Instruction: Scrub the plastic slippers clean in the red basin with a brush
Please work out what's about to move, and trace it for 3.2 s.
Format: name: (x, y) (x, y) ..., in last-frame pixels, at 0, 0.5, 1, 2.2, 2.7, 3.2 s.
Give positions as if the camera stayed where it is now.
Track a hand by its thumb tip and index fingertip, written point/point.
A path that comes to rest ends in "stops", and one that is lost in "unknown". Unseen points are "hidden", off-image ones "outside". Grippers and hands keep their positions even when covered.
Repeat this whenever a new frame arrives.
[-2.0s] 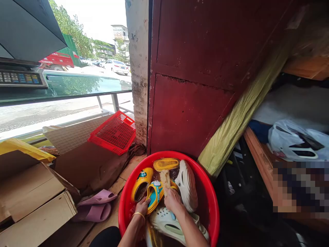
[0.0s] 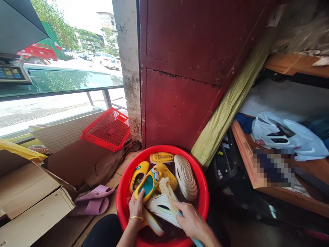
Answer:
scrub brush with blue handle: (171, 197) (159, 198) (176, 201) (179, 203) (182, 205) (183, 205)
yellow cartoon slipper with teal insole: (148, 185) (152, 182) (152, 178) (141, 167) (138, 173) (138, 173)
yellow slipper with grey insole: (152, 222) (152, 222) (152, 222) (152, 222) (150, 216) (151, 210)
left hand: (143, 188)/(144, 186) (148, 195)/(149, 190) (150, 187)/(145, 183) (137, 171)/(135, 167) (143, 204)/(141, 195) (149, 201)/(142, 190)
right hand: (179, 218)/(169, 204) (155, 196)/(152, 199) (178, 221)/(172, 208) (179, 211)/(179, 201) (181, 212)/(180, 202) (184, 210)/(183, 201)

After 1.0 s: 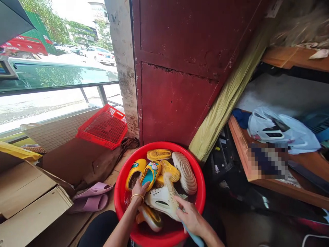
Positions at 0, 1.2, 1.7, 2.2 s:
scrub brush with blue handle: (173, 196) (177, 198) (179, 200) (181, 200)
yellow cartoon slipper with teal insole: (150, 175) (138, 164) (136, 170) (136, 170)
yellow slipper with grey insole: (151, 217) (151, 217) (148, 211) (149, 206)
left hand: (148, 183)/(143, 180) (134, 168)/(132, 164) (142, 200)/(139, 192) (148, 197)/(141, 187)
right hand: (175, 215)/(170, 202) (176, 205)/(177, 196) (179, 206)/(178, 197) (181, 204)/(181, 196)

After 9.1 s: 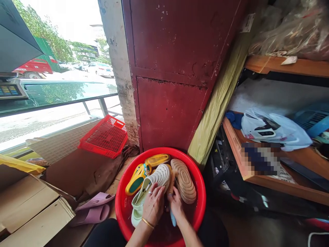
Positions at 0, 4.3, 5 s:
scrub brush with blue handle: (171, 192) (171, 190) (176, 185)
yellow slipper with grey insole: hidden (158, 205) (160, 198)
pale greenish-white clog: (158, 181) (173, 187) (173, 187)
left hand: (162, 198)/(167, 190) (160, 186)/(160, 190) (161, 185)/(162, 179)
right hand: (168, 192)/(169, 186) (179, 211)/(171, 195) (180, 196)/(175, 184)

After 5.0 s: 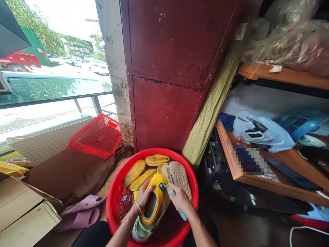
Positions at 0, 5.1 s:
yellow cartoon slipper with teal insole: (162, 168) (164, 179)
yellow slipper with grey insole: (153, 199) (134, 203)
left hand: (155, 185)/(156, 180) (167, 171)/(164, 173)

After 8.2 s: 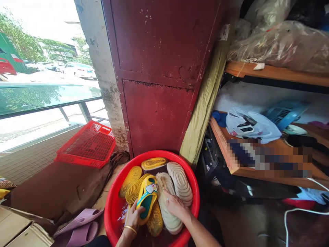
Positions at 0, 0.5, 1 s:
scrub brush with blue handle: (166, 192) (159, 198) (153, 205)
left hand: (143, 207)/(144, 200) (147, 201)/(144, 201) (146, 195)/(149, 195)

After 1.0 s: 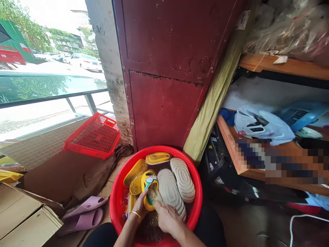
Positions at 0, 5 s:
scrub brush with blue handle: (156, 199) (172, 183)
left hand: (149, 189)/(152, 189) (158, 213)/(157, 201)
right hand: (164, 219)/(157, 204) (176, 201)/(172, 189)

